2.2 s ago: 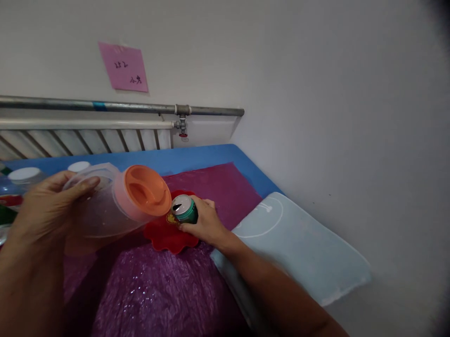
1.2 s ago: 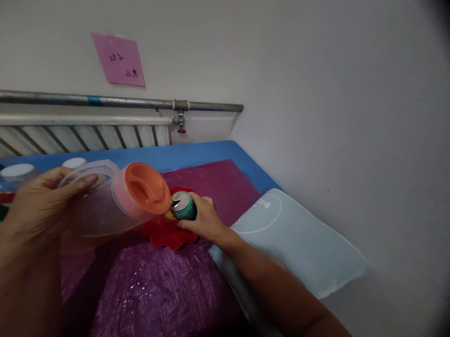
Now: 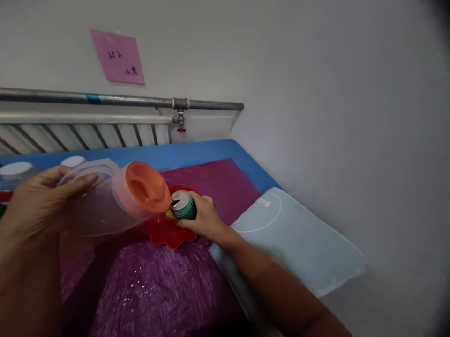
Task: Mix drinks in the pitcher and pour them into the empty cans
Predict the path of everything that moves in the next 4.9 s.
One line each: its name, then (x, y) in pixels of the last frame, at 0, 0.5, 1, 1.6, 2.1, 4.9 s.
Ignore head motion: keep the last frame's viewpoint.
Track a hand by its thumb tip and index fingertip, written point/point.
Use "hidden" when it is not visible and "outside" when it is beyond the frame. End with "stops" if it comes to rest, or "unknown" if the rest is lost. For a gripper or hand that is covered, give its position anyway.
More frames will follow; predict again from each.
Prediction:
right hand: (177, 223)/(178, 196) (178, 222)/(178, 197) (178, 223)/(178, 197) (178, 222)/(178, 197) (178, 222)/(178, 197) (181, 218)/(186, 189)

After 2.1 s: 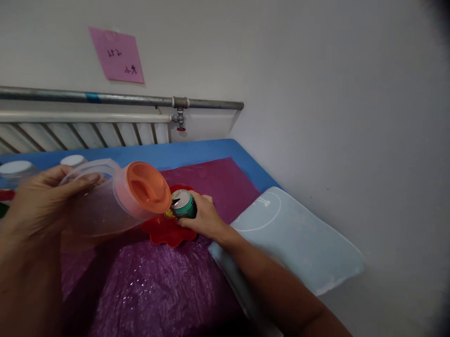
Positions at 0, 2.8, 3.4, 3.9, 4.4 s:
right hand: (178, 221)/(178, 196) (180, 217)/(186, 188) (178, 220)/(183, 191) (176, 225)/(177, 194) (176, 225)/(178, 196)

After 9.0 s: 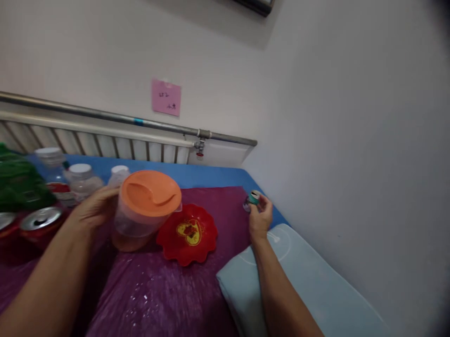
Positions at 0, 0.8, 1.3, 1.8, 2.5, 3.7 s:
clear plastic pitcher with orange lid: (144, 210) hidden hidden hidden (118, 220) (118, 220)
red soda can: (45, 231) (45, 231) (45, 231) (45, 231) (45, 231) (182, 254)
right hand: (251, 202)/(259, 194) (229, 205)/(231, 198) (229, 206)/(230, 199) (228, 207)/(229, 200) (228, 206)/(229, 202) (186, 298)/(170, 228)

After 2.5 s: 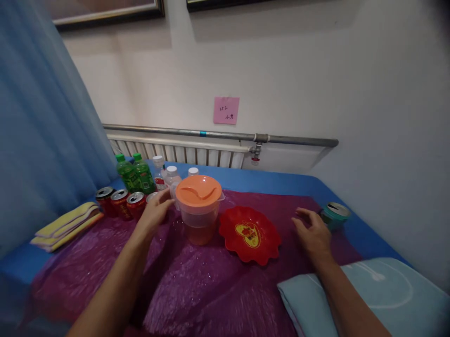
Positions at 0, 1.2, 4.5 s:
red soda can: (153, 200) (246, 247) (259, 221)
left hand: (177, 194)/(177, 188) (262, 272)/(247, 226) unknown
right hand: (293, 216)/(294, 211) (253, 283)/(237, 220) (252, 236)/(256, 211)

